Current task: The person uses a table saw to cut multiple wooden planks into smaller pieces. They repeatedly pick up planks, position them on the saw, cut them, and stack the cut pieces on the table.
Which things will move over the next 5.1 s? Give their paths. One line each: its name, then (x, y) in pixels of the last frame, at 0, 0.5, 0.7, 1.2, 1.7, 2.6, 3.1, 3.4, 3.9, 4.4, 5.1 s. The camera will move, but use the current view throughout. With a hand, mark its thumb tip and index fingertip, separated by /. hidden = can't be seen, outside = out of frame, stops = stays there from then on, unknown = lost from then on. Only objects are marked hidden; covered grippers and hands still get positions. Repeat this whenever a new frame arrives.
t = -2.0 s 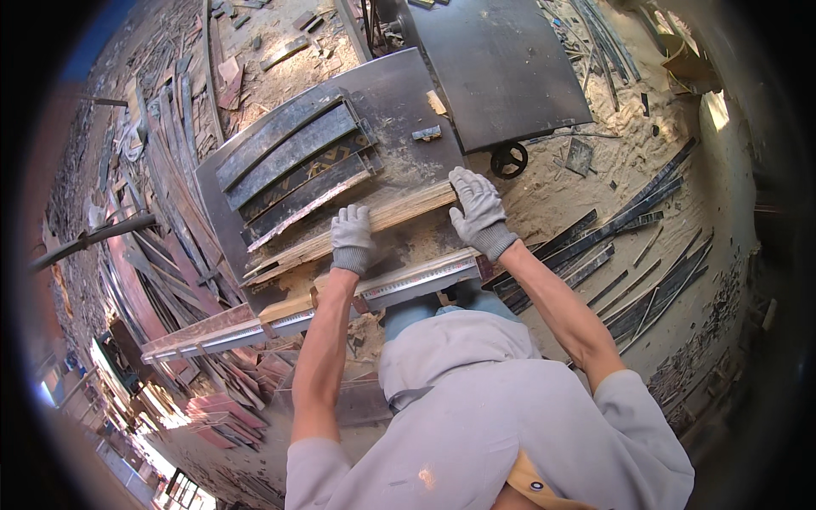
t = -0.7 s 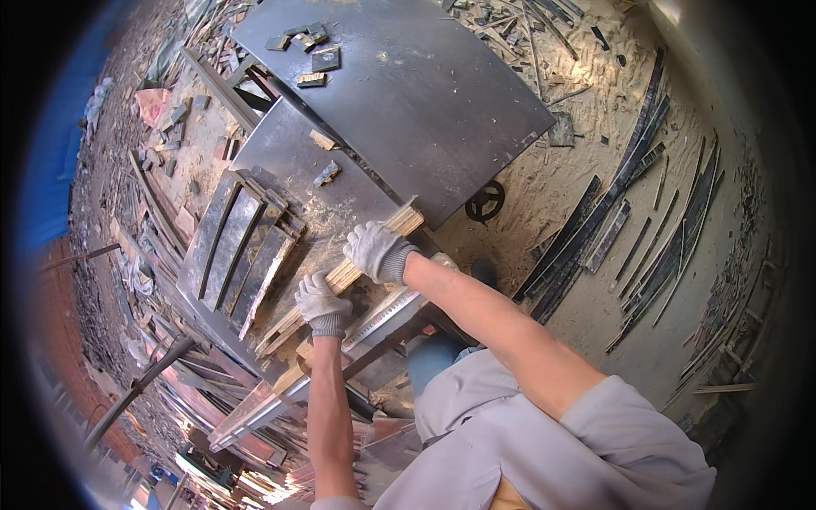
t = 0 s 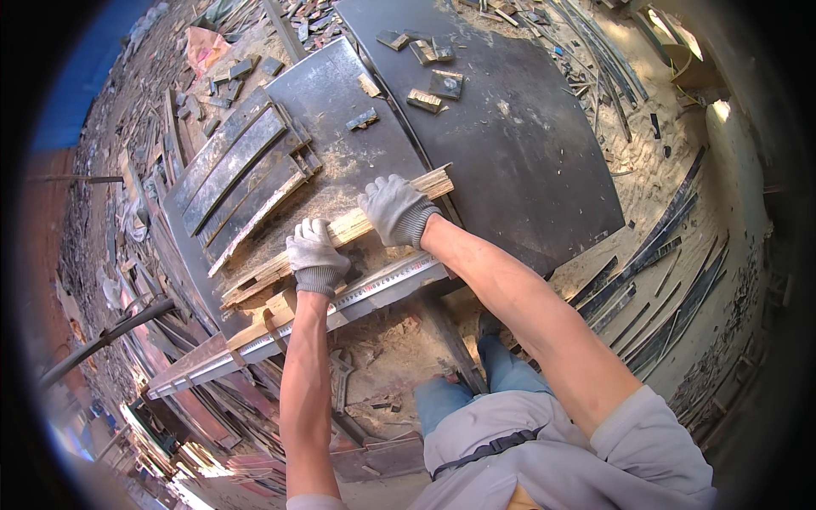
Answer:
bundle of worn plywood strips: (342, 232) (339, 228) (338, 229) (332, 222) (307, 220) (317, 214) (367, 291) (350, 202) (500, 301) (481, 315) (469, 330)
sliding saw table with ruler fence: (312, 185) (309, 184) (308, 185) (303, 182) (259, 195) (254, 195) (301, 375) (301, 375) (301, 375) (301, 375) (362, 375)
left hand: (332, 248)/(323, 224) (332, 248)/(319, 222) (331, 245)/(318, 222) (324, 242)/(311, 218) (316, 229)/(304, 207) (339, 218)/(319, 194) (445, 301)/(386, 277) (451, 349)/(437, 312) (461, 340)/(445, 314) (457, 332)/(445, 316) (444, 352)/(426, 337)
right hand: (379, 216)/(375, 204) (379, 215)/(372, 199) (376, 215)/(369, 200) (371, 212)/(362, 197) (362, 197)/(352, 181) (379, 182)/(371, 167) (456, 278)/(464, 247) (456, 355)/(455, 320) (576, 261)/(571, 256) (560, 266)/(556, 260) (542, 282)/(537, 276)

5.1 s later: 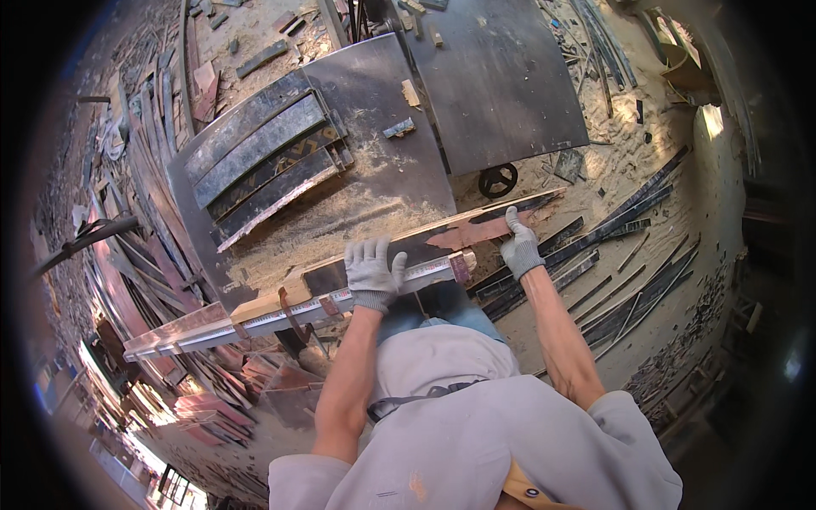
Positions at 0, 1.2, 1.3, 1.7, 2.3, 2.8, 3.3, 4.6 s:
bundle of worn plywood strips: (433, 242) (391, 84) (389, 82) (369, 64) (362, 167) (379, 226) (388, 252) (383, 248)
sliding saw table with ruler fence: (319, 172) (297, 43) (297, 43) (288, 39) (308, 75) (321, 118) (319, 137) (327, 141)
jagged reddish plywood offcut: hidden hidden hidden (462, 46) (502, 98) (517, 48) outside hidden
short black offcut with yellow lettering: hidden hidden hidden hidden (462, 50) (462, 50) (462, 50) (480, 72)
left hand: (404, 257)/(388, 237) (343, 93)/(330, 88) (341, 90)/(328, 84) (334, 67)/(323, 67) (367, 158)/(354, 152) (388, 226)/(376, 214) (397, 255)/(385, 242) (395, 247)/(381, 233)
right hand: (512, 209)/(508, 207) (363, 123)/(351, 94) (359, 118)/(351, 92) (388, 83)/(380, 45) (514, 127)/(506, 126) (525, 69)/(520, 79) outside (501, 102)/(490, 108)

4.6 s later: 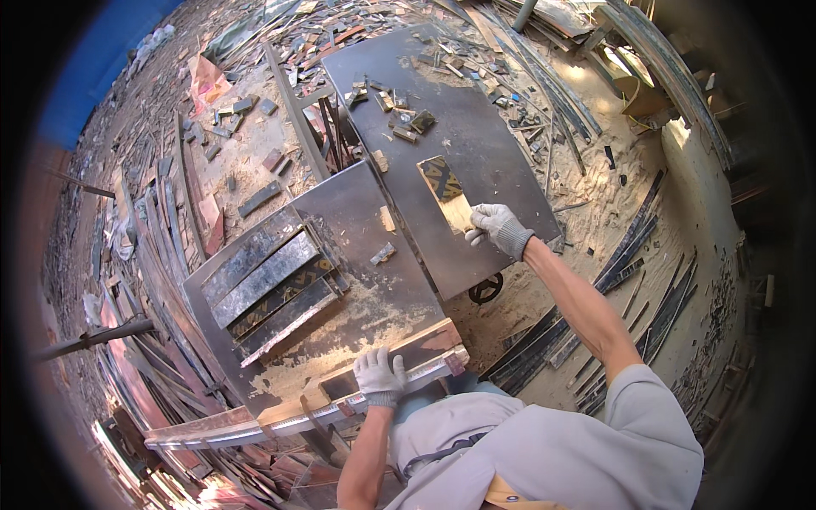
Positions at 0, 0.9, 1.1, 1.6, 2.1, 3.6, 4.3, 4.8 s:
bundle of worn plywood strips: (389, 361) (390, 365) (391, 370) (388, 364) (394, 366) (414, 428) hidden hidden
sliding saw table with ruler fence: (325, 291) (318, 291) (317, 293) (317, 291) (327, 289) (347, 371) stops
short black offcut with yellow lettering: (446, 194) (395, 220) (392, 218) (385, 197) (409, 157) hidden hidden hidden
mottled grey plywood plank: hidden hidden hidden hidden hidden hidden (432, 410) (352, 373)
dark plywood plank with red patch: hidden hidden hidden hidden hidden hidden (327, 455) (320, 430)
left hand: (399, 359)/(385, 348) (399, 365)/(385, 355) (399, 368)/(386, 358) (396, 361)/(383, 351) (399, 358)/(386, 349) (424, 431)/(398, 404) (346, 447)/(322, 437) (309, 422)/(312, 415)
right hand: (471, 210)/(463, 217) (427, 220)/(414, 192) (426, 216)/(410, 189) (417, 190)/(408, 175) (412, 174)/(423, 154) (434, 469)/(420, 414) (490, 339)/(482, 297) (393, 320)/(389, 287)

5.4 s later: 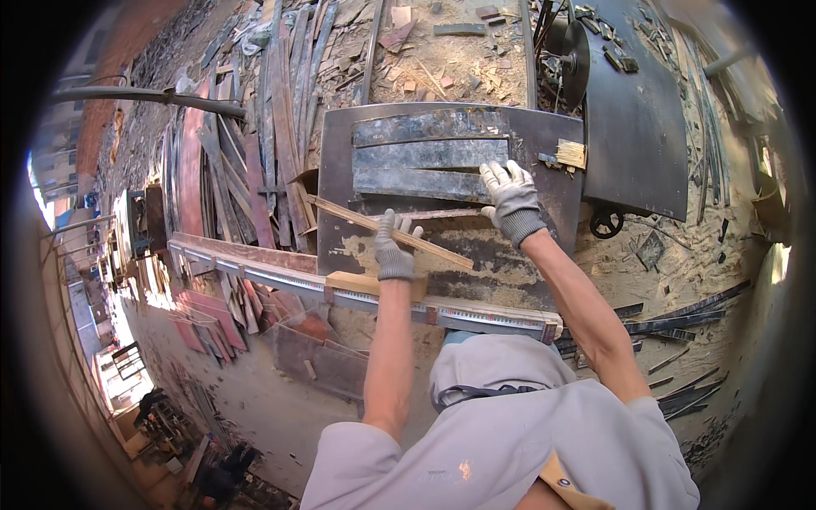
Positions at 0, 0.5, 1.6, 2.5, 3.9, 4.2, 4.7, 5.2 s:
sliding saw table with ruler fence: (446, 207) (446, 207) (446, 207) (461, 129) (469, 75) (463, 102) (473, 141) (472, 107)
mottled grey plywood plank: (427, 185) (426, 217) (468, 103) stops
dark plywood plank with red patch: (389, 232) (387, 246) (541, 264) (528, 217) (478, 146) (472, 184) (463, 220) (464, 183)
short dark offcut with red patch: hidden hidden hidden hidden (612, 160) (565, 183) (521, 227) (537, 197)
left hand: (387, 214)/(392, 215) (375, 227)/(384, 231) (514, 278)/(527, 242) (514, 250)/(517, 198) (511, 181)/(514, 132) (515, 234)/(518, 173) (516, 274)/(518, 212) (524, 234)/(523, 174)
right hand: (490, 206)/(490, 171) (486, 225)/(478, 212) (601, 281)/(605, 270) (610, 247)/(614, 214) (613, 204)/(614, 187) (590, 218)/(604, 187) (558, 246)/(557, 217) (532, 261)/(533, 274)

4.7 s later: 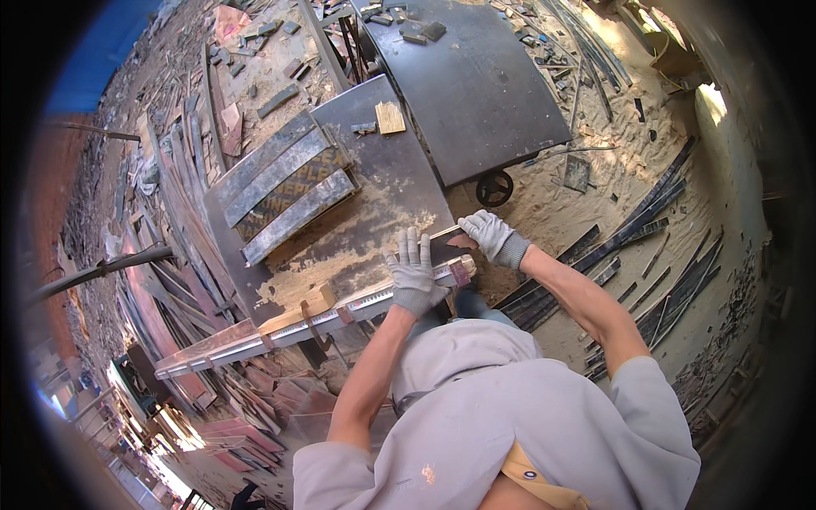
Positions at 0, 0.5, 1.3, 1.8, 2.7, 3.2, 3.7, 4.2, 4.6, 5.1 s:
sliding saw table with ruler fence: (338, 204) (319, 177) (283, 78) (342, 91) (348, 172) (330, 203) (348, 163) (341, 186) stops
dark plywood plank with red patch: (376, 270) (358, 239) (320, 106) (361, 139) hidden hidden hidden hidden hidden hidden
short dark offcut with red patch: (431, 245) (429, 211) (367, 84) (407, 123) (686, 400) hidden hidden hidden hidden hidden
bundle of dark stained plywood planks: (593, 286) (593, 286) (593, 286) (593, 286) (593, 286) (593, 286) (593, 286) (593, 286) (593, 286) (600, 267)
left hand: (451, 287)/(419, 234) (435, 250)/(405, 198) (374, 112)/(355, 69) (394, 132)/(392, 121) (398, 251)/(381, 208) (417, 274)/(391, 232) (374, 232)/(360, 199) (435, 279)/(431, 249) (547, 287)/(539, 275) (566, 268)/(552, 264)
right hand: (476, 239)/(459, 215) (454, 271)/(465, 279) (491, 300)/(495, 300) (476, 266)/(482, 264) (689, 412)/(688, 402) (551, 353)/(548, 349) (533, 382)/(529, 382) (546, 366)/(542, 367) (554, 299)/(560, 306) (557, 280)/(557, 293)

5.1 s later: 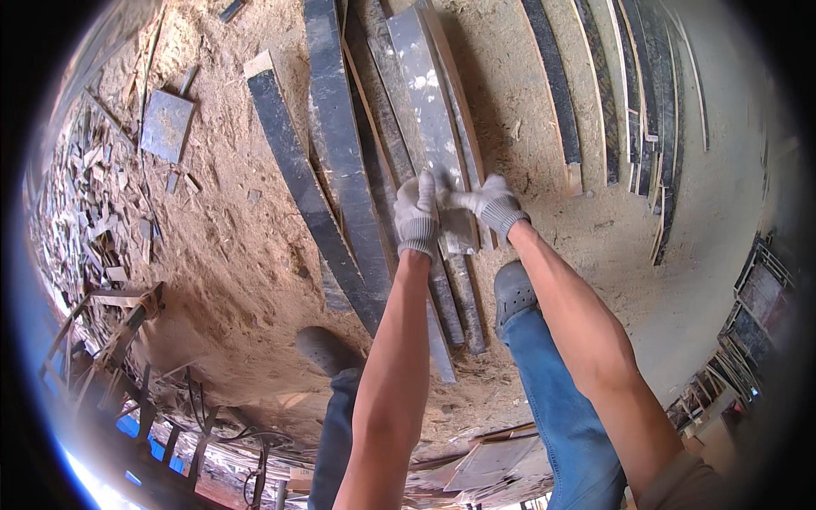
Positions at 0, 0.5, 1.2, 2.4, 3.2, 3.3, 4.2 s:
bundle of dark stained plywood planks: (437, 121) (507, 420) hidden hidden outside outside hidden
left hand: (428, 178)/(417, 189) (508, 399)/(481, 393) outside outside outside outside/(308, 506) outside
right hand: (447, 205)/(484, 192) (510, 436)/(526, 405) outside outside outside outside outside

